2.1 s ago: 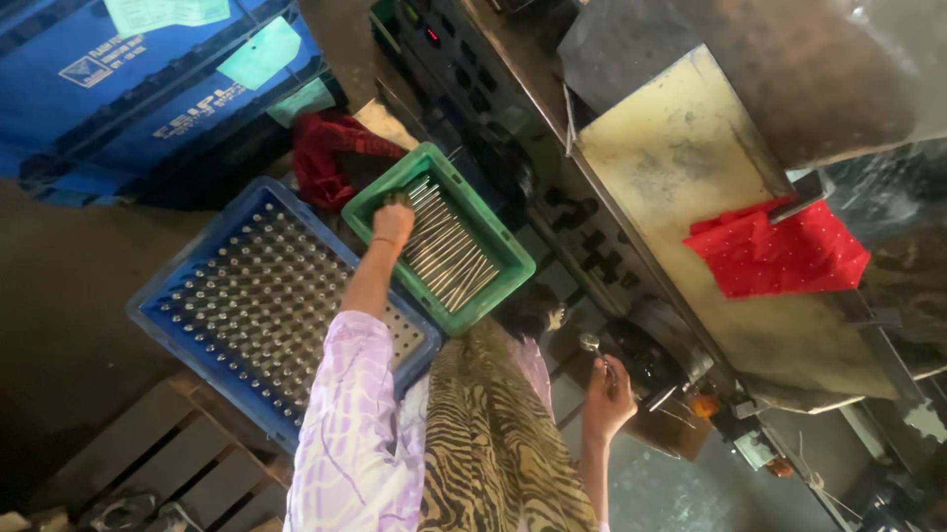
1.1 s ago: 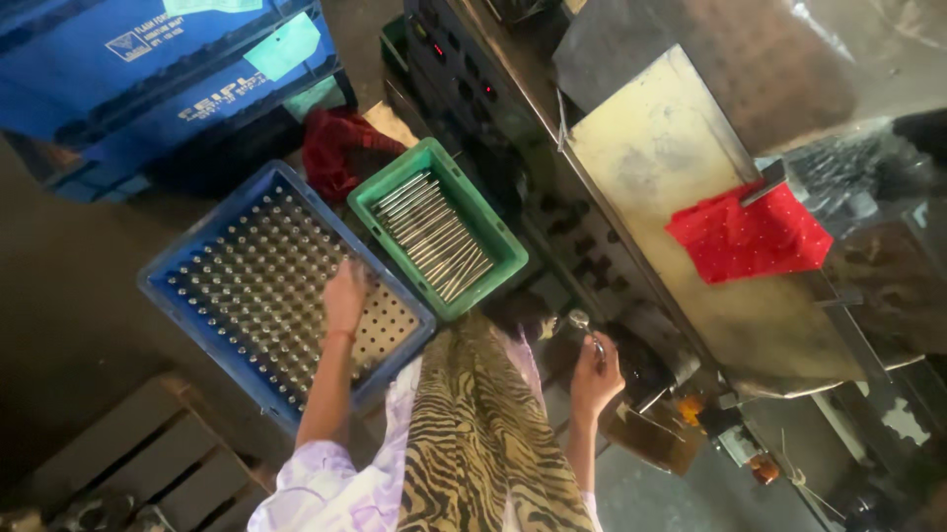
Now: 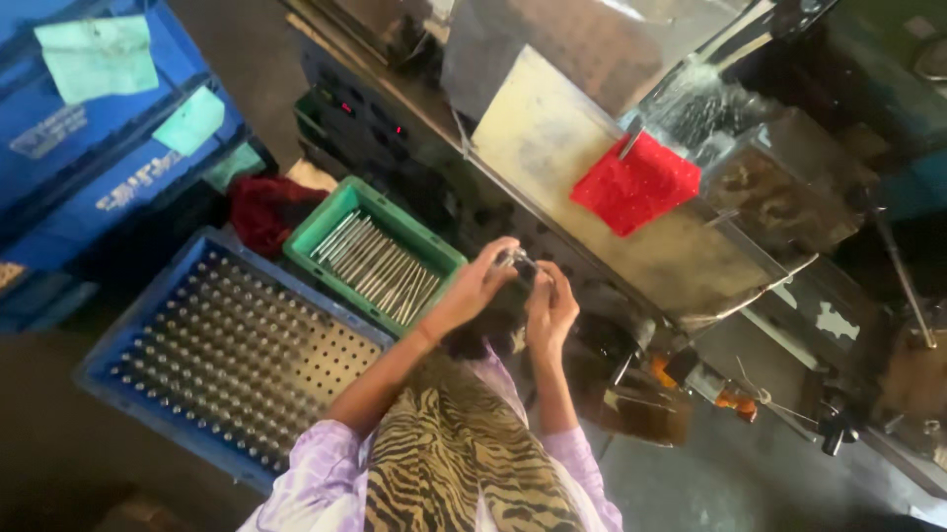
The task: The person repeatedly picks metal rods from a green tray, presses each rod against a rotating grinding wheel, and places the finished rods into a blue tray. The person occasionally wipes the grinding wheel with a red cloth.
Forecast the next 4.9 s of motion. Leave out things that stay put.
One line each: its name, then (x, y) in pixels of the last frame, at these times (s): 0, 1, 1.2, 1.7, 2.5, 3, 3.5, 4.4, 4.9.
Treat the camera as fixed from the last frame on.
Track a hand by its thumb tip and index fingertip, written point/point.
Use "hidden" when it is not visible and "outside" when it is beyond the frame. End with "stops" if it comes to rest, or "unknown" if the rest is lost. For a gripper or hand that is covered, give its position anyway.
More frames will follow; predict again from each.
metal driving dog clamp with screw handle: (515, 259) (557, 260) (577, 257) (677, 224) (669, 69) (681, 56) (664, 60) (660, 53) (664, 41)
metal driving dog clamp with screw handle: hidden hidden hidden hidden (659, 49) (685, 59) (654, 69) (647, 58) outside
steel rod: (488, 272) (511, 291) (556, 270) (658, 231) (665, 108) (687, 89) (676, 87) (680, 76) (697, 68)
steel rod: hidden hidden hidden hidden (684, 74) (694, 94) (669, 91) (672, 79) (723, 45)
long steel tailstock lever: (903, 278) (903, 278) (903, 278) (903, 278) (871, 293) (882, 294) (884, 292) (879, 290) (902, 289)
left hand: (510, 273)/(509, 239) (577, 268)/(568, 267) (602, 272)/(592, 265) (704, 240)/(693, 230) (697, 62)/(679, 50) (711, 61)/(687, 53) (699, 65)/(665, 54) (694, 60)/(657, 45) (739, 18)/(727, 21)
right hand: (542, 275)/(537, 265) (582, 287)/(583, 292) (596, 287)/(602, 292) (684, 263)/(679, 261) (917, 323)/(895, 343) (936, 327)/(910, 338) (938, 331)/(911, 339) (915, 335)/(894, 351) (767, 402)/(752, 404)

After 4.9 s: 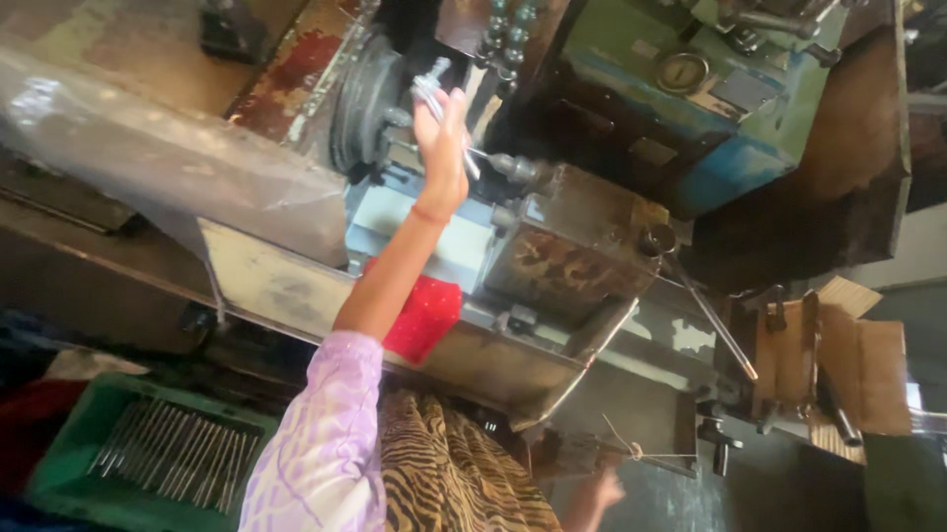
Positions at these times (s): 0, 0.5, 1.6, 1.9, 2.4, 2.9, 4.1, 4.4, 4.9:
metal driving dog clamp with screw handle: (428, 86) (311, 315) (174, 447) (178, 418) (350, 408) (387, 447) (381, 458) (390, 457) (397, 462)
steel rod: (451, 132) (304, 323) (171, 461) (186, 430) (128, 424) hidden hidden hidden hidden
left hand: (454, 103)/(447, 105) (339, 313)/(320, 316) (187, 420)/(185, 450) (192, 408)/(209, 407) (172, 407)/(155, 385) (173, 390)/(175, 383) (261, 448)/(217, 419) (235, 443)/(230, 433) (255, 454)/(252, 445)
right hand: (645, 445)/(635, 447) (566, 446)/(559, 438) (232, 411)/(227, 409) (215, 411)/(221, 400) (380, 422)/(385, 414) (414, 465)/(420, 456) (404, 474)/(412, 463) (414, 474)/(419, 462) (420, 475)/(425, 464)

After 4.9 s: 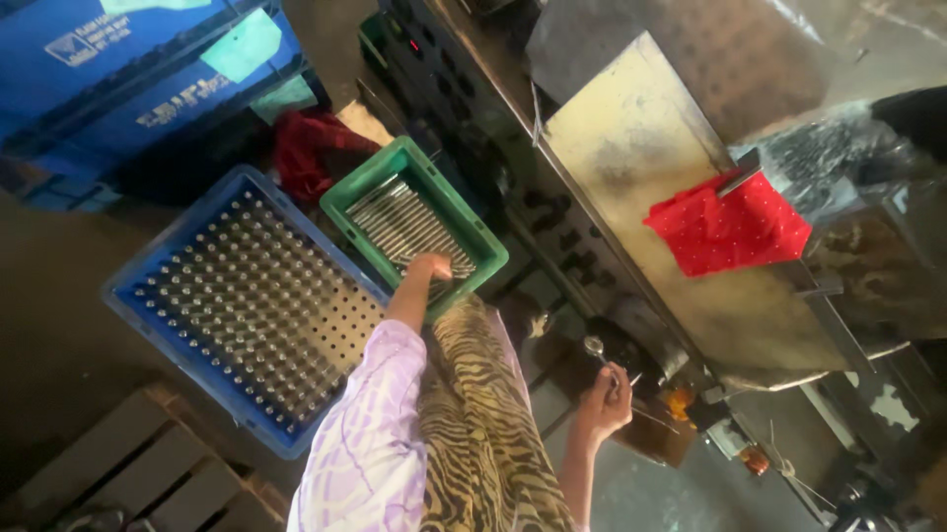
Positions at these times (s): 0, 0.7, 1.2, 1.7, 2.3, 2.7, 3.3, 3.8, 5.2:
metal driving dog clamp with screw handle: (593, 347) (596, 337) (597, 345) (582, 330) (580, 326) (571, 309) (599, 300) (625, 283) hidden
steel rod: hidden hidden hidden hidden (348, 279) (376, 266) (582, 308) (567, 304) (780, 146)
bunch of steel rods: (441, 275) (439, 246) (409, 226) (390, 212) hidden hidden hidden hidden hidden
left hand: (454, 272)/(450, 263) (447, 214)/(449, 217) (387, 196)/(389, 194) (402, 235)/(410, 225) (351, 271)/(340, 267) (384, 251)/(379, 233) (605, 326)/(613, 296) (643, 308)/(636, 302) (846, 96)/(828, 83)
right hand: (605, 369)/(609, 363) (606, 360)/(611, 354) (609, 370)/(616, 364) (594, 355)/(600, 349) (591, 351)/(596, 345) (587, 335)/(592, 327) (630, 337)/(619, 326) (646, 331)/(637, 327) outside

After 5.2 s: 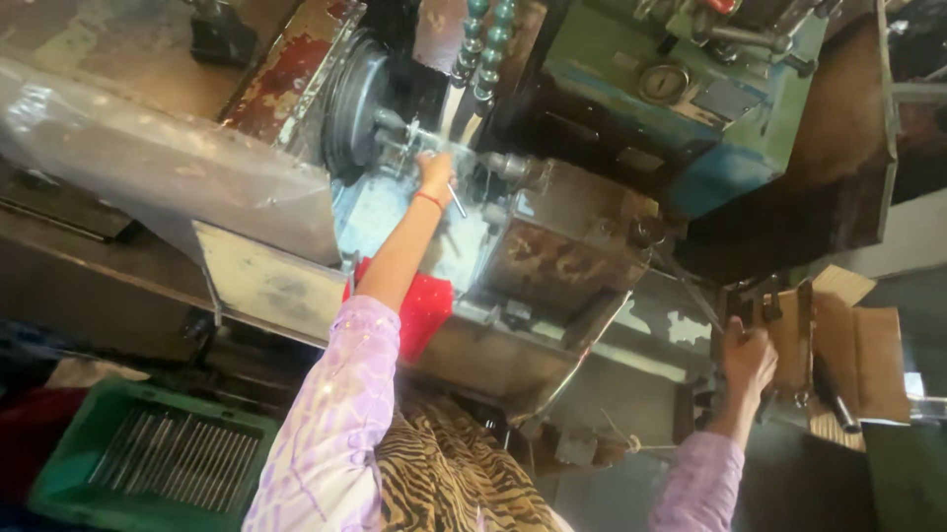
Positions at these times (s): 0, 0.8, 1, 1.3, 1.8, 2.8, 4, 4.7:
metal driving dog clamp with screw handle: (410, 136) (435, 127) (432, 126) (406, 142) (396, 136) (256, 359) (178, 447) (380, 438)
metal driving dog clamp with screw handle: hidden (443, 131) (441, 129) (410, 134) (411, 130) hidden hidden hidden
steel rod: (447, 146) (462, 158) (460, 151) (434, 155) (430, 149) (239, 381) (194, 455) (128, 431)
steel rod: (451, 195) (467, 157) (469, 153) (442, 152) (445, 145) (429, 156) hidden hidden
left hand: (460, 142)/(444, 137) (466, 130)/(450, 122) (465, 131)/(447, 122) (443, 131)/(420, 122) (435, 125)/(414, 122) (281, 348)/(260, 359) (191, 427)/(206, 436) (248, 457)/(248, 457)
right hand: (734, 306)/(744, 328) (751, 318)/(739, 339) (754, 319)/(739, 338) (752, 322)/(739, 337) (747, 343)/(745, 349) (467, 401)/(462, 393) (206, 435)/(211, 422) (400, 445)/(408, 438)

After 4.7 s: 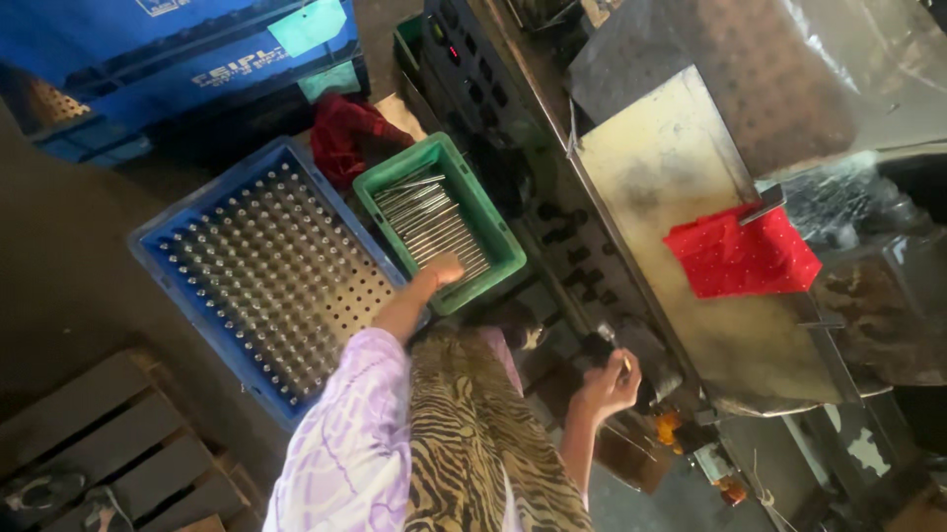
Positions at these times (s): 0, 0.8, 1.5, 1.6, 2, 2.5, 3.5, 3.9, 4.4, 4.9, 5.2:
metal driving dog clamp with screw handle: (607, 334) (594, 341) (567, 336) (565, 334) (548, 323) (537, 277) (577, 316) (594, 319) (616, 338) (714, 320) (834, 244)
steel rod: hidden hidden hidden hidden (334, 260) (510, 287) (568, 326) (542, 345) (600, 343) (685, 322) (763, 270)
left hand: (470, 268)/(463, 268) (470, 262)/(468, 261) (409, 267)/(407, 270) (367, 268)/(367, 271) (349, 261)/(345, 266) (513, 280)/(524, 253) (602, 337)/(592, 318) (613, 333)/(586, 336) (634, 371)/(598, 359) (731, 341)/(702, 344) (840, 250)/(834, 248)
right hand: (618, 351)/(620, 350) (605, 358)/(610, 354) (577, 352)/(584, 347) (574, 350)/(580, 345) (561, 339)/(565, 331) (565, 306)/(562, 293) (635, 327)/(609, 338) (602, 352)/(618, 354) (622, 383)/(630, 373) (706, 364)/(721, 350) (921, 417)/(926, 416)

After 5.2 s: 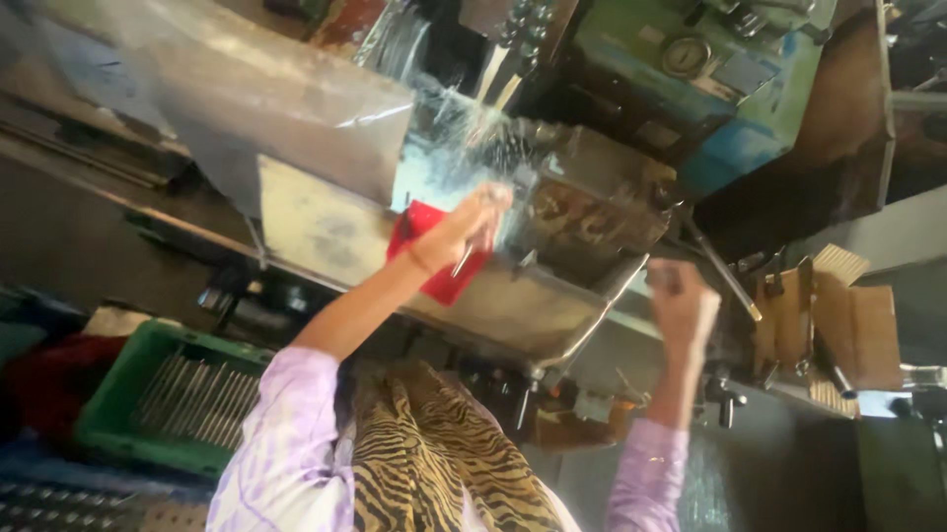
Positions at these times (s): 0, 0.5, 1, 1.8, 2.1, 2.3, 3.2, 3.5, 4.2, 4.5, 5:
metal driving dog clamp with screw handle: (499, 194) hidden hidden hidden hidden hidden (465, 90) (458, 104) (445, 101) (445, 102) hidden
metal driving dog clamp with screw handle: hidden hidden hidden hidden hidden (442, 101) (475, 85) (453, 110) (434, 107) (434, 107) (432, 48)
steel rod: hidden hidden hidden hidden hidden (474, 117) (500, 112) (480, 128) (465, 119) (464, 119) (467, 88)
steel rod: (472, 247) (473, 165) (472, 169) (473, 161) (475, 160) (474, 157) (490, 115) (487, 127) (476, 117) (476, 117) (487, 108)
long steel tailstock lever: (721, 267) (710, 267) (707, 270) (706, 270) (707, 269) (706, 268) (707, 269) (706, 269) (705, 272) (705, 272) (719, 286)
left hand: (502, 197)/(505, 195) (486, 105)/(480, 109) (477, 110)/(470, 109) (473, 110)/(463, 104) (472, 109)/(461, 101) (474, 107)/(462, 97) (505, 100)/(479, 80) (497, 111)/(466, 93) (476, 101)/(447, 88) (474, 97)/(446, 86) (463, 52)/(449, 54)
right hand: (655, 271)/(659, 266) (746, 270)/(744, 294) (754, 279)/(745, 300) (755, 280)/(746, 301) (757, 280)/(746, 301) (758, 279)/(747, 298) (762, 277)/(746, 299) (764, 279)/(747, 299) (745, 292)/(740, 309) (743, 290)/(739, 312) (662, 381)/(645, 388)

